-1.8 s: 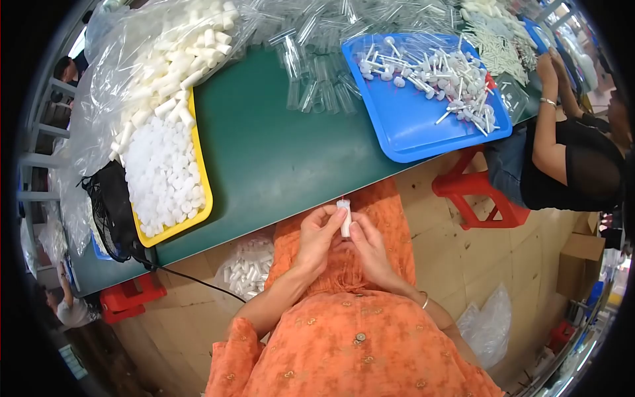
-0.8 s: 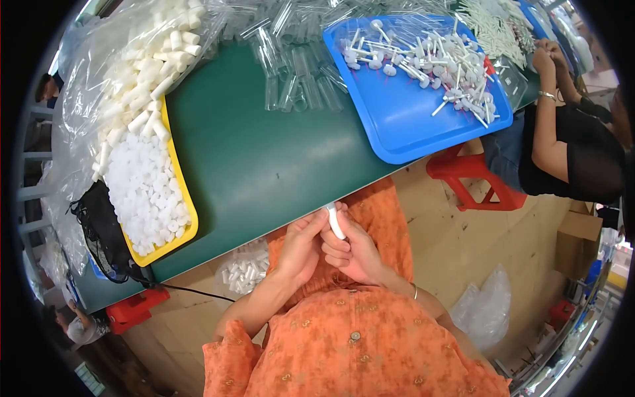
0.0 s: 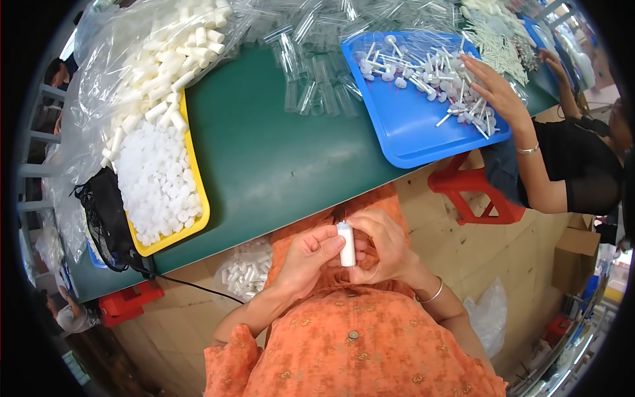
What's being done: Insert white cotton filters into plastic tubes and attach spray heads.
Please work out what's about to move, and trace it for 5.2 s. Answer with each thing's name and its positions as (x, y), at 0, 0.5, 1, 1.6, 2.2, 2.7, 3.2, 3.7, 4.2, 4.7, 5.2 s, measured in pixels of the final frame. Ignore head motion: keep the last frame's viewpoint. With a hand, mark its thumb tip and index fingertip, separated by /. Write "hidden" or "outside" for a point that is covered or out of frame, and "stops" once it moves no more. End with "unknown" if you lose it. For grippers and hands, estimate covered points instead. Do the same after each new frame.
white filter tube with spray head: (346, 244) (294, 261) hidden hidden hidden hidden hidden hidden hidden hidden hidden
white cotton filter: hidden hidden hidden hidden hidden hidden hidden hidden (180, 113) (189, 111) (337, 182)
spray head with white stem: hidden hidden hidden hidden hidden hidden hidden (379, 143) (370, 164) (369, 182) (357, 182)
pile of spray heads: (437, 77) (437, 77) (439, 85) (412, 90) (425, 84) stops
left hand: (340, 231)/(353, 232) (292, 252)/(303, 246) (259, 264)/(254, 249) (375, 185)/(370, 151) (283, 188)/(288, 167) (360, 148)/(365, 140) (409, 144)/(403, 138) (323, 147)/(303, 122) (190, 116)/(176, 132) (186, 108)/(175, 127) (330, 173)/(336, 184)
right hand: (345, 258)/(350, 221) (341, 250)/(343, 210) (473, 85)/(470, 78) (424, 99)/(431, 84) (405, 108)/(401, 102) (452, 128)/(447, 118) (442, 141)/(446, 126) (394, 148)/(402, 128) (382, 173)/(378, 152) (381, 187)/(377, 169) (372, 188)/(363, 168)

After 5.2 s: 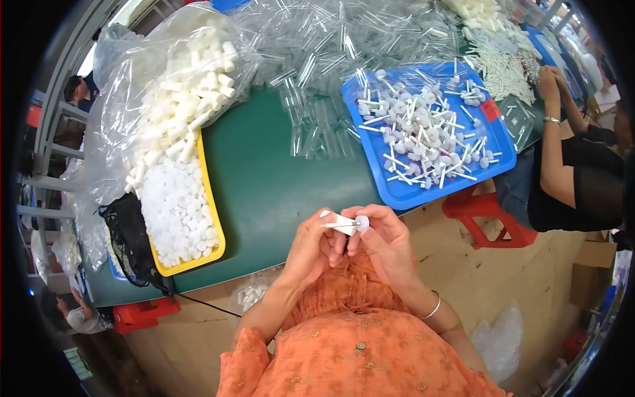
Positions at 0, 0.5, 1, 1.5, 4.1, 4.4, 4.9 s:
white cotton filter: (338, 222) (344, 227) (344, 233) (343, 236) (344, 261) (343, 272) (357, 255)
spray head with white stem: (354, 223) (362, 216) (359, 235) (360, 237) (352, 260) (348, 271) (357, 240)
left hand: (331, 215)/(338, 224) (335, 234)/(336, 222) (337, 239)/(339, 245) (328, 242)/(338, 227) (338, 260)/(343, 259) (342, 274)/(346, 272) (354, 243)/(364, 247)
right hand: (367, 229)/(361, 211) (372, 222)/(367, 206) (371, 233)/(363, 223) (373, 229)/(362, 224) (357, 265)/(357, 255) (350, 278)/(350, 268) (364, 249)/(348, 257)

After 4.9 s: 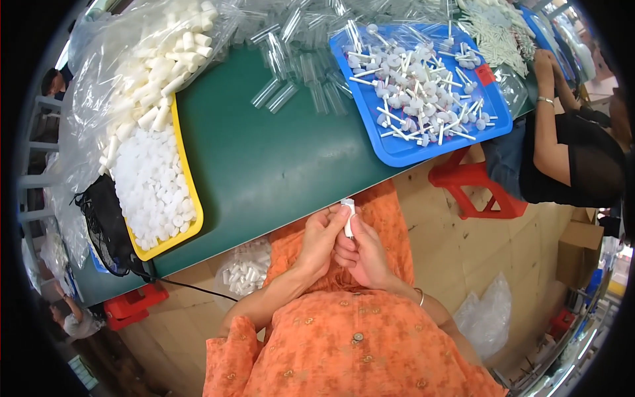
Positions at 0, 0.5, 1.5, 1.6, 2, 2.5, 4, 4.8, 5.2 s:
white cotton filter: (348, 220) (350, 219) (347, 245) (350, 245) (292, 260) hidden hidden hidden hidden
spray head with white stem: (347, 203) (345, 202) (342, 225) (350, 225) (298, 244) hidden hidden hidden hidden
white cotton filter: hidden hidden hidden hidden hidden hidden (346, 200) (320, 198) (329, 181)
spray head with white stem: hidden hidden hidden hidden hidden hidden (364, 188) (342, 205) hidden
left hand: (344, 207)/(355, 212) (336, 206)/(351, 205) (333, 226)/(359, 230) (338, 226)/(363, 232) (288, 246)/(303, 243) (279, 275)/(280, 255) (332, 207)/(338, 189) (313, 199)/(325, 189) (325, 175)/(326, 159)
right hand: (356, 214)/(338, 223) (357, 209)/(348, 228) (351, 259)/(351, 220) (353, 261)/(354, 220) (371, 237)/(370, 201) (411, 135)/(413, 119) (375, 196)/(365, 175) (342, 216)/(341, 196) (341, 190)/(341, 178)

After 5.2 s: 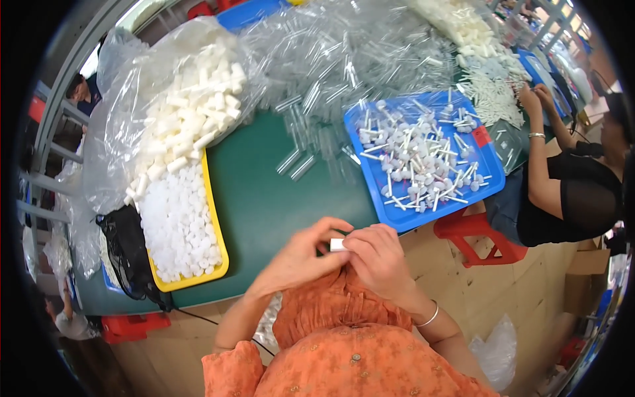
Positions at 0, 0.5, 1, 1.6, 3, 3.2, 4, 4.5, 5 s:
white cotton filter: (338, 244) (351, 237) (333, 251) (319, 286) (354, 274) (357, 273) (357, 275) (346, 295) (355, 301)
spray head with white stem: hidden hidden hidden (322, 282) (355, 262) (354, 259) (349, 262) (340, 278) (355, 284)
clear plastic tube: (303, 167) hidden hidden hidden (353, 272) (356, 272) (358, 275) (346, 296) (353, 302)
left hand: (336, 239)/(337, 226) (298, 192)/(295, 180) (313, 253)/(322, 242) (308, 275)/(313, 284) (345, 263)/(359, 263) (344, 263)/(357, 263) (343, 263)/(359, 259) (335, 279)/(353, 279) (353, 290)/(362, 290)
right hand: (348, 252)/(349, 242) (352, 245)/(351, 230) (342, 258)/(339, 244) (329, 291)/(331, 277) (361, 266)/(350, 276) (364, 260)/(354, 274) (360, 262)/(349, 281) (349, 307)/(347, 277) (353, 310)/(356, 281)

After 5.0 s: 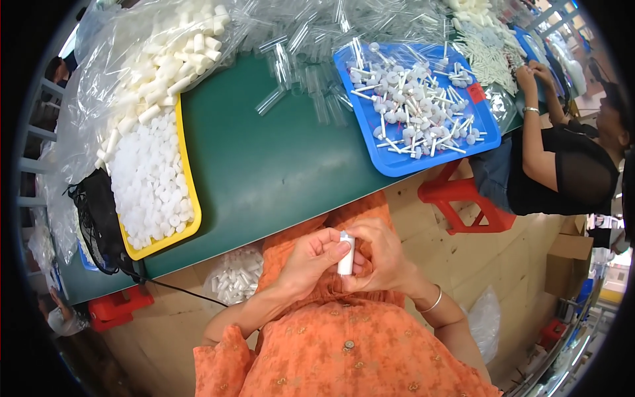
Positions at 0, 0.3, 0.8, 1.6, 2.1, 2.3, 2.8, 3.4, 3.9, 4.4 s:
white cotton filter: (346, 256) (288, 268) hidden hidden hidden hidden hidden hidden hidden hidden
spray head with white stem: (346, 236) (295, 253) hidden hidden hidden hidden hidden hidden hidden hidden
clear plastic tube: (346, 256) (288, 268) hidden hidden hidden hidden hidden hidden hidden hidden
spray head with white stem: hidden hidden (382, 129) (405, 160) (397, 169) (391, 179) (370, 185) (357, 200) (347, 211) hidden
white cotton filter: hidden hidden hidden hidden hidden hidden (348, 193) (338, 209) (330, 211) (312, 208)
left hand: (345, 243)/(354, 244) (291, 257)/(297, 251) (255, 247)/(254, 240) (147, 117)/(143, 104) (146, 117)/(136, 116) (148, 116)/(134, 119) (332, 202)/(338, 196) (329, 221)/(334, 203) (318, 219)/(326, 205) (305, 208)/(313, 196)
right hand: (344, 267)/(349, 231) (379, 207)/(376, 182) (389, 137)/(388, 123) (414, 170)/(405, 152) (406, 173)/(391, 158) (402, 182)/(387, 167) (384, 185)/(371, 172) (374, 196)/(358, 187) (355, 213)/(350, 198) (323, 215)/(320, 200)

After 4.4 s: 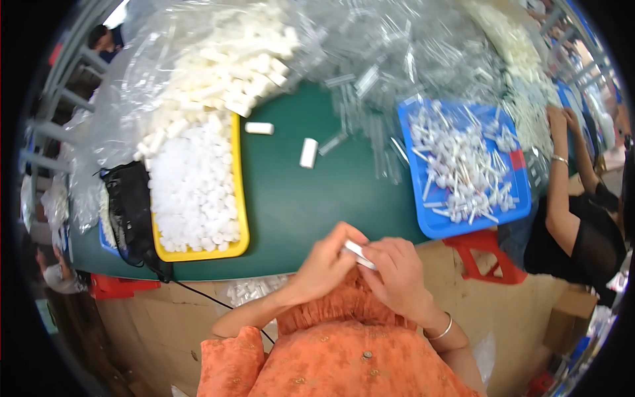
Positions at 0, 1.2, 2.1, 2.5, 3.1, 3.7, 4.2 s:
white cotton filter: (359, 254) (361, 263) (340, 228) (348, 218) (401, 231) (382, 257) (376, 262)
clear plastic bag of filters: (213, 65) (228, 63) (214, 58) stops
left hand: (352, 252)/(362, 242) (224, 21)/(221, 6) (240, 96)/(234, 66) (304, 184)/(313, 157) (372, 241)/(376, 222) (368, 262)/(380, 243) (371, 262)/(376, 259)
right hand: (367, 261)/(370, 250) (364, 266)/(368, 269) (349, 233)/(347, 217) (353, 227)/(353, 214) (401, 241)/(400, 222) (390, 265)/(388, 253) (391, 264)/(392, 259)

